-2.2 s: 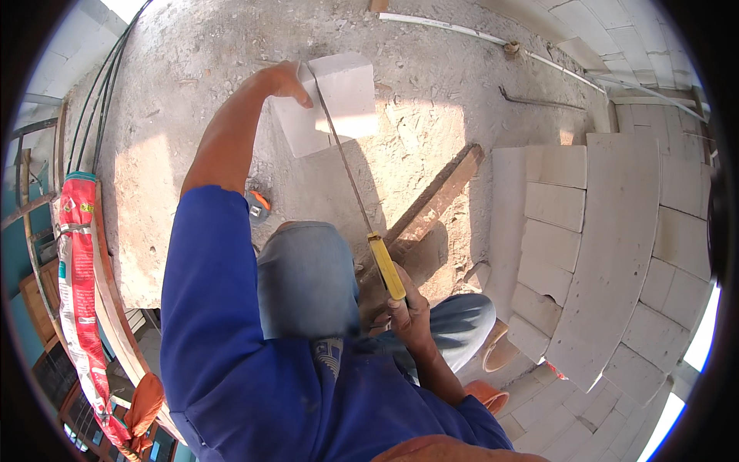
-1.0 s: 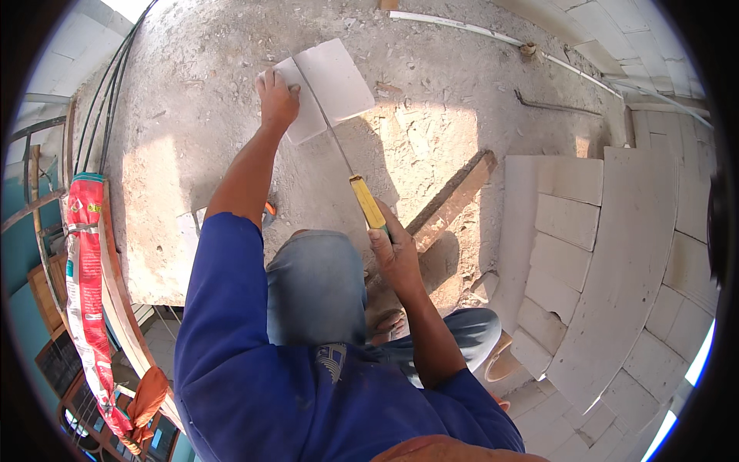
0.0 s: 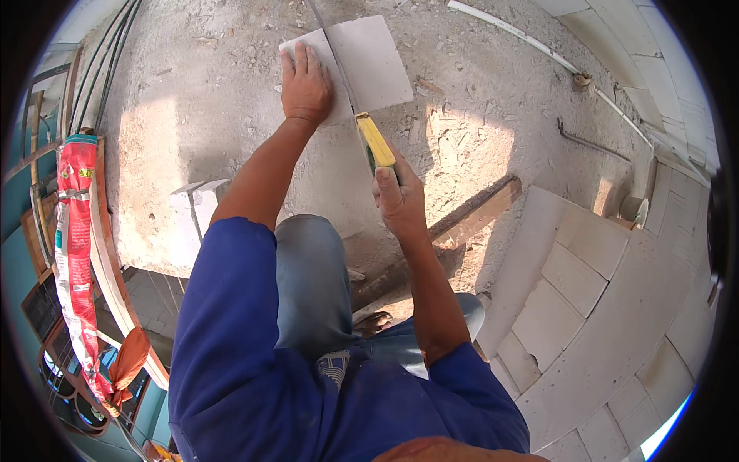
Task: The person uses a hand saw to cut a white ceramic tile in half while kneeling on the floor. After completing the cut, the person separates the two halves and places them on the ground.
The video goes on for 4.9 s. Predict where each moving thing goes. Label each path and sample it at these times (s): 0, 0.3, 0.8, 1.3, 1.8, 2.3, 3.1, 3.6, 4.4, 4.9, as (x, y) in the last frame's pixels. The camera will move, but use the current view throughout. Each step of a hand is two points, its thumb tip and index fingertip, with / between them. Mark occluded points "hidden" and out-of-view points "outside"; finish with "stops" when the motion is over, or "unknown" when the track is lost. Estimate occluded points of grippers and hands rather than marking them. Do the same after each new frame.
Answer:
hand saw with yellow-green handle: (360, 117) (380, 173) (379, 151) (369, 129) (369, 132) (366, 124) (455, 172) (437, 198) (448, 227) (440, 238)
white concrete block: (349, 69) (350, 69) (352, 67) (351, 65) (349, 66) (349, 65) (355, 60) (346, 78) (378, 114) (378, 114)
left hand: (326, 71)/(310, 52) (325, 68)/(308, 48) (327, 67)/(311, 47) (328, 68)/(312, 48) (327, 65)/(312, 44) (326, 63)/(310, 42) (334, 57)/(301, 35) (306, 67)/(285, 48) (290, 203)/(286, 156) (279, 156)/(260, 106)
right hand: (381, 174)/(382, 152) (397, 225)/(396, 197) (397, 219)/(400, 189) (393, 208)/(396, 181) (392, 190)/(390, 163) (381, 175)/(382, 149) (439, 205)/(458, 195) (443, 194)/(456, 180) (455, 170)/(465, 161) (458, 211)/(487, 217)

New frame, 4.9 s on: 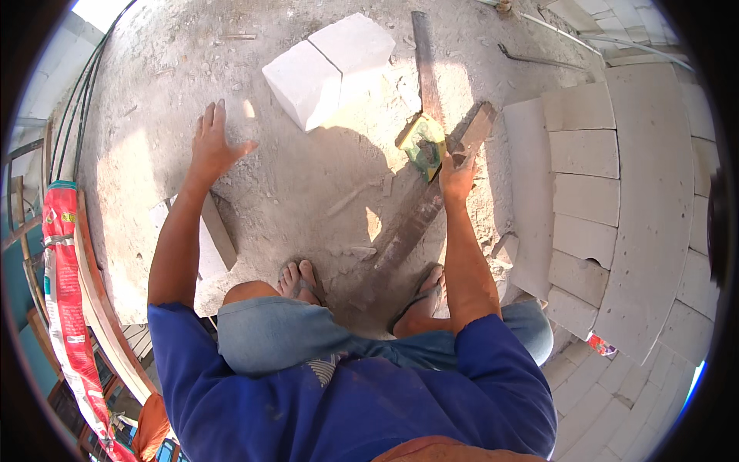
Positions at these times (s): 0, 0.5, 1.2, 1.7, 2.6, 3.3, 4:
white concrete block: (329, 69) (344, 64) (310, 118) (336, 152) (363, 199) (361, 213) (368, 211)
wooden plank: (418, 210) (426, 204) (348, 182) stops
left hand: (251, 142)/(223, 100) (339, 88)/(312, 34) (294, 170)/(255, 126) (323, 211)/(308, 173) (332, 209)/(323, 195) (335, 232)/(321, 210) (341, 221)/(328, 200)
right hand: (445, 155)/(476, 153) (439, 168)/(475, 158) (402, 89)/(381, 105) (379, 128)/(390, 132) (395, 187)/(419, 170) (390, 205)/(413, 179) (395, 207)/(414, 184)

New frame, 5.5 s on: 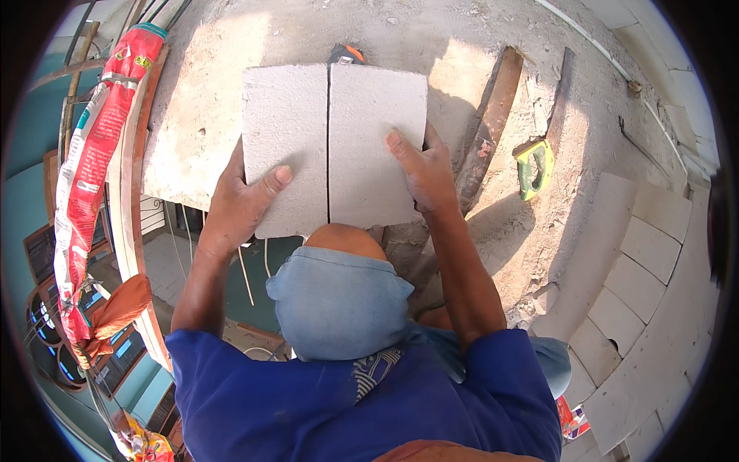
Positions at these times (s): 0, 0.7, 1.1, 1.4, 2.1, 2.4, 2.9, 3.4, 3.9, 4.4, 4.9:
white concrete block: (334, 148) (317, 145) (331, 142) (324, 151) (316, 147) (313, 148) (318, 144) (456, 99) (409, 94) (434, 72) (413, 64)
wooden plank: (477, 164) (477, 164) (477, 164) (477, 164) (477, 164) (477, 164) (477, 164) (477, 164) (477, 164) (494, 162) (480, 163)
left hand: (300, 170)/(260, 134) (288, 178)/(248, 126) (303, 187)/(272, 132) (295, 184)/(256, 139) (283, 164)/(261, 137) (284, 168)/(253, 129) (290, 161)/(263, 129) (415, 132)/(384, 74) (387, 128)/(364, 98) (408, 73)/(391, 57) (368, 61)/(372, 56)
right hand: (388, 133)/(397, 114) (366, 136)/(377, 108) (381, 147)/(398, 106) (377, 140)/(386, 112) (357, 130)/(361, 118) (362, 127)/(364, 114) (361, 129)/(366, 120) (544, 137)/(543, 133) (454, 170)/(491, 154) (472, 174)/(503, 162) (465, 165)/(481, 153)

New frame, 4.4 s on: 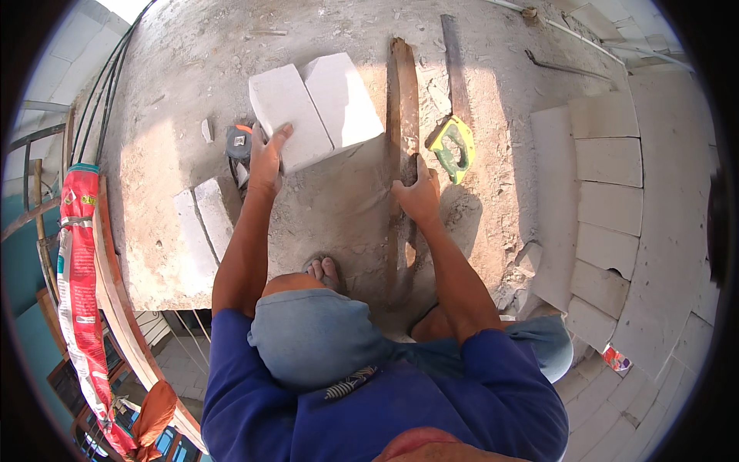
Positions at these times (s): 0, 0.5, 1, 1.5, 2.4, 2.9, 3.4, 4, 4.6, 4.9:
white concrete block: (315, 112) (291, 117) (371, 162) (389, 194) (396, 209) (401, 213) (372, 222) (276, 189) (323, 177) (304, 204)
white concrete block piece with chipped corner: hidden hidden hidden hidden hidden hidden (442, 217) (345, 75) (285, 4) (285, 4)
wooden plank: (405, 165) (390, 171) (405, 167) stops
left hand: (290, 127)/(277, 116) (249, 137)/(257, 127) (320, 184)/(322, 156) (354, 209)/(346, 176) (363, 231)/(349, 188) (367, 236)/(352, 190) (357, 228)/(365, 212) (279, 217)/(281, 191) (328, 225)/(284, 161) (325, 240)/(272, 168)
right hand: (397, 183)/(424, 157) (386, 179)/(399, 159) (422, 159)/(436, 146) (419, 200)/(438, 182) (430, 216)/(451, 188) (434, 217)/(451, 194) (462, 218)/(460, 212) (431, 107)/(421, 105) (351, 175)/(354, 157) (324, 207)/(336, 179)

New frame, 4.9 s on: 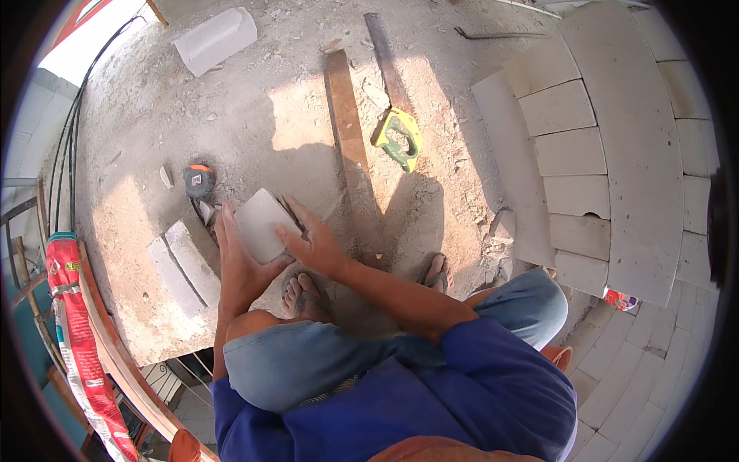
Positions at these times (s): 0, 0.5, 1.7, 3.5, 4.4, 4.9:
white concrete block: (264, 226) (265, 172) (277, 170) (185, 379) (265, 131) (266, 130)
left hand: (292, 256)/(227, 200) (277, 208)/(233, 151) (288, 195)/(259, 125) unknown
right hand: (283, 225)/(290, 196) (358, 139)/(357, 129) (372, 89)/(373, 78) unknown

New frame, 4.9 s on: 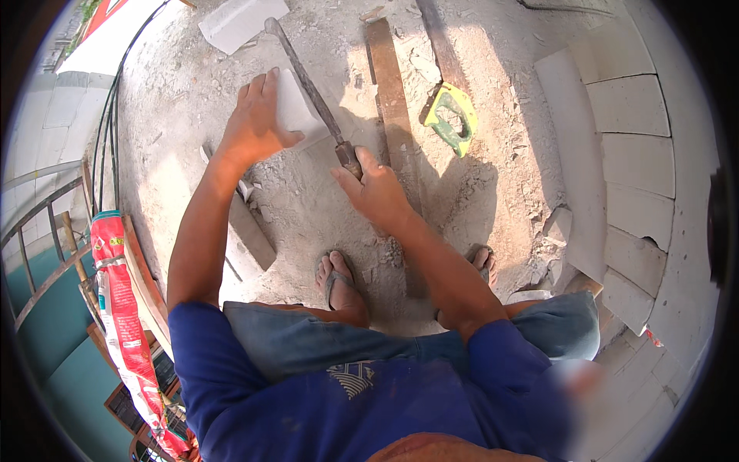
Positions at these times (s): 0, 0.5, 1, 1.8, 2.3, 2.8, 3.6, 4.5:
machete with wooden handle: (327, 118) (324, 113) (325, 112) (334, 132) (337, 131) (330, 123) (337, 134) (323, 120)
right hand: (338, 170)/(353, 158) (334, 162)/(352, 149) (333, 151)/(351, 142) (338, 166)/(355, 162) (340, 162)/(354, 159) (333, 157)/(348, 147) (335, 168)/(349, 158) (334, 166)/(349, 161)

